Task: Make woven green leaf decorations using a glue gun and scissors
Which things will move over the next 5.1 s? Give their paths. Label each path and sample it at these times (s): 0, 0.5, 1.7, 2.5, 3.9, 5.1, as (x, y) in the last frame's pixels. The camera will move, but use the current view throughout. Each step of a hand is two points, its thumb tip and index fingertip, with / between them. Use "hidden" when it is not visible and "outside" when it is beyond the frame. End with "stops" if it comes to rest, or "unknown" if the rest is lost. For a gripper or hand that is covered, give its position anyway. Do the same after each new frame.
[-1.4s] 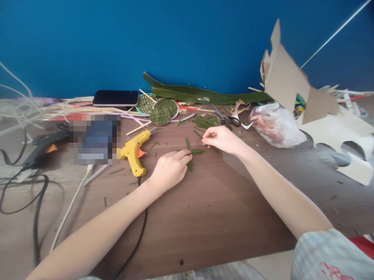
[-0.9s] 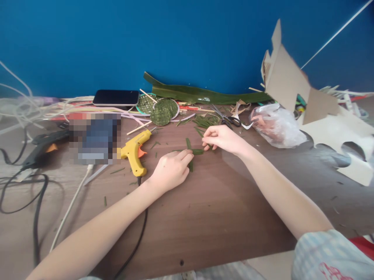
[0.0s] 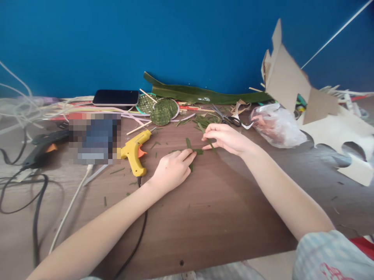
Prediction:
thin green leaf strip: (207, 138) (207, 139) (199, 146) (200, 143) (202, 147) (196, 155)
right hand: (204, 136)/(208, 137) (203, 136)/(206, 137) (199, 150)/(200, 147) (206, 152)/(199, 146) (201, 150)/(197, 140) (197, 158)/(198, 149)

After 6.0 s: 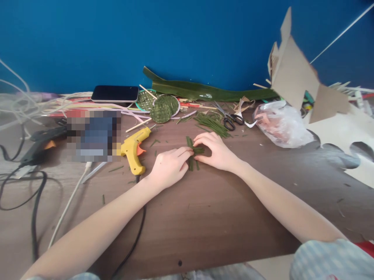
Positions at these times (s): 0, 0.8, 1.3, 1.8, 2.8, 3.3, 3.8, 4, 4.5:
right hand: (195, 157)/(195, 149) (196, 154)/(197, 152) (195, 155)/(195, 150) (195, 155)/(196, 149) (199, 143)/(200, 146) (205, 147)/(205, 148) (204, 152)/(206, 151) stops

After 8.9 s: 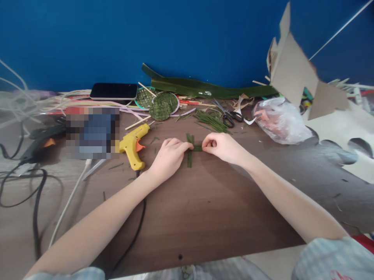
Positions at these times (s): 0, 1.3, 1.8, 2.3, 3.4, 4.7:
right hand: (204, 149)/(204, 150) (202, 147)/(202, 148) (198, 153)/(194, 144) (196, 149)/(192, 140) (195, 146)/(197, 147) (198, 148)/(199, 149)

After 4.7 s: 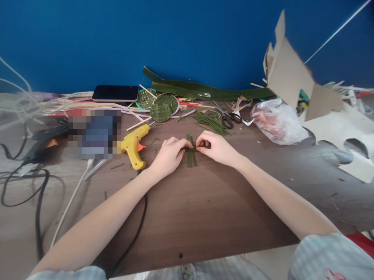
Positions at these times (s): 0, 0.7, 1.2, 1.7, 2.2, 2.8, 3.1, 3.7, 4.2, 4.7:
left hand: (183, 150)/(191, 148) (185, 151)/(188, 150) (185, 149)/(188, 151) (187, 150)/(188, 151) (187, 151)/(189, 151) (191, 153)/(192, 152) (191, 153)/(192, 152) (191, 152)/(192, 152) (190, 152)/(192, 153) (185, 152)/(192, 151)
right hand: (198, 148)/(199, 149) (196, 150)/(197, 150) (197, 149)/(199, 153) (195, 151)/(197, 152) (194, 150)/(196, 152) (195, 150)/(197, 153) (212, 130)/(210, 131) (219, 126)/(222, 128) (219, 125)/(221, 126) (214, 135)/(214, 130)

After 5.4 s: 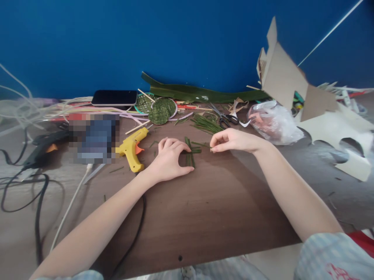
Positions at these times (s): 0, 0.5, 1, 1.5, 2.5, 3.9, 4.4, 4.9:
thin green leaf strip: (203, 145) (203, 163) (193, 154) stops
left hand: (191, 168)/(189, 154) (189, 165)/(189, 153) (189, 156)/(190, 153) (184, 158)/(189, 153) (180, 153)/(188, 151) (181, 154)/(187, 151) (175, 150)/(183, 147) (174, 149)/(182, 146)
right hand: (212, 151)/(212, 150) (214, 162)/(214, 163) (199, 162)/(201, 164) (196, 157)/(198, 161) (196, 153)/(200, 151) (199, 148)/(199, 148) (211, 134)/(212, 135) (212, 135)/(213, 136)

